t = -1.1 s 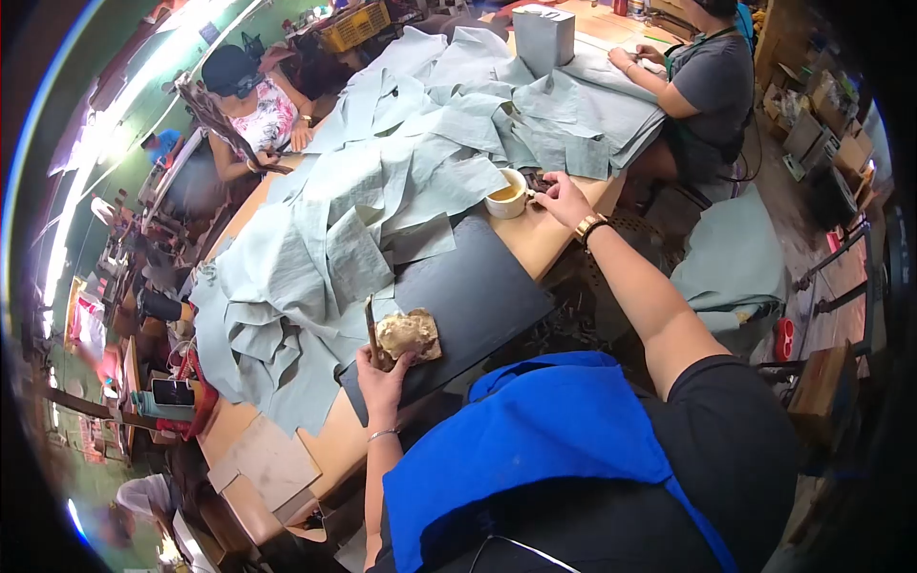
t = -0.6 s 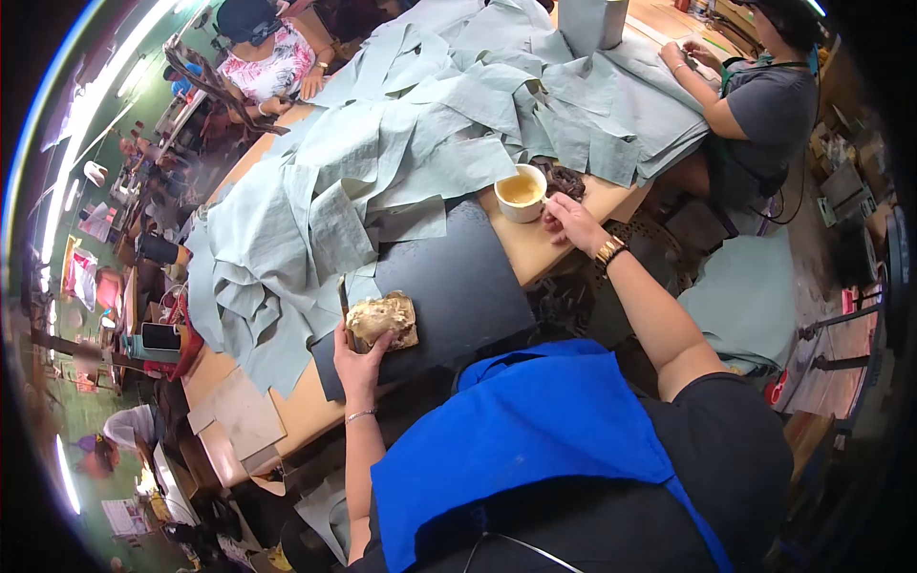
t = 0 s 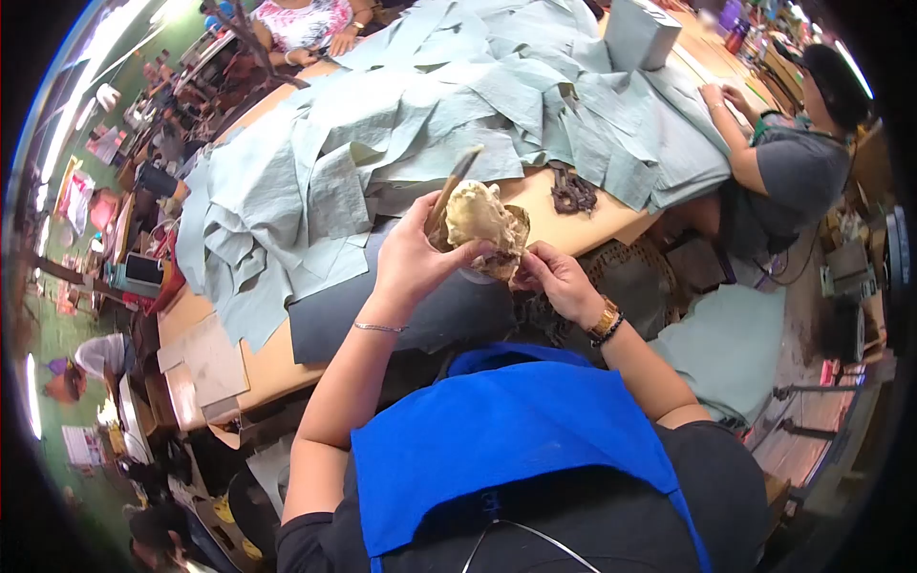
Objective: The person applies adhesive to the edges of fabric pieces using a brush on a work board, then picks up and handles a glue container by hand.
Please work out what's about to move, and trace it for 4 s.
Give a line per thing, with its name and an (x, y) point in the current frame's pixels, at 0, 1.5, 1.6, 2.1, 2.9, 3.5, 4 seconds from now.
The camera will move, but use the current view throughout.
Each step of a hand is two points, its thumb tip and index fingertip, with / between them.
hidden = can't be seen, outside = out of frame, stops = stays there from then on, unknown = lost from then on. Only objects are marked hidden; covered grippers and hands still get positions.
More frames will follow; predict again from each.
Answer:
white glue cup: (483, 264) (232, 219) (211, 217) (164, 218) (161, 204) (197, 216) hidden
glue-crusted lid: (484, 225) (200, 198) (177, 198) (142, 205) (144, 193) (185, 202) (172, 216)
wooden-handled glue brush: (450, 189) (222, 219) (227, 227) (173, 297) (218, 213) (195, 214) (176, 215)
bunch of pale green fabric pieces: (261, 229) (243, 224) (243, 227) (206, 256) (244, 224) (239, 215) (225, 235)
left hand: (483, 250)/(446, 200) (233, 238)/(215, 222) (235, 246)/(218, 229) (183, 293)/(184, 288) (226, 224)/(227, 223) (241, 229)/(242, 217) (180, 227)/(186, 221)
right hand: (526, 257)/(517, 267) (242, 211)/(244, 215) (217, 203)/(220, 210) (170, 202)/(174, 210) (165, 193)/(169, 199) (202, 207)/(205, 214) (157, 198)/(156, 190)

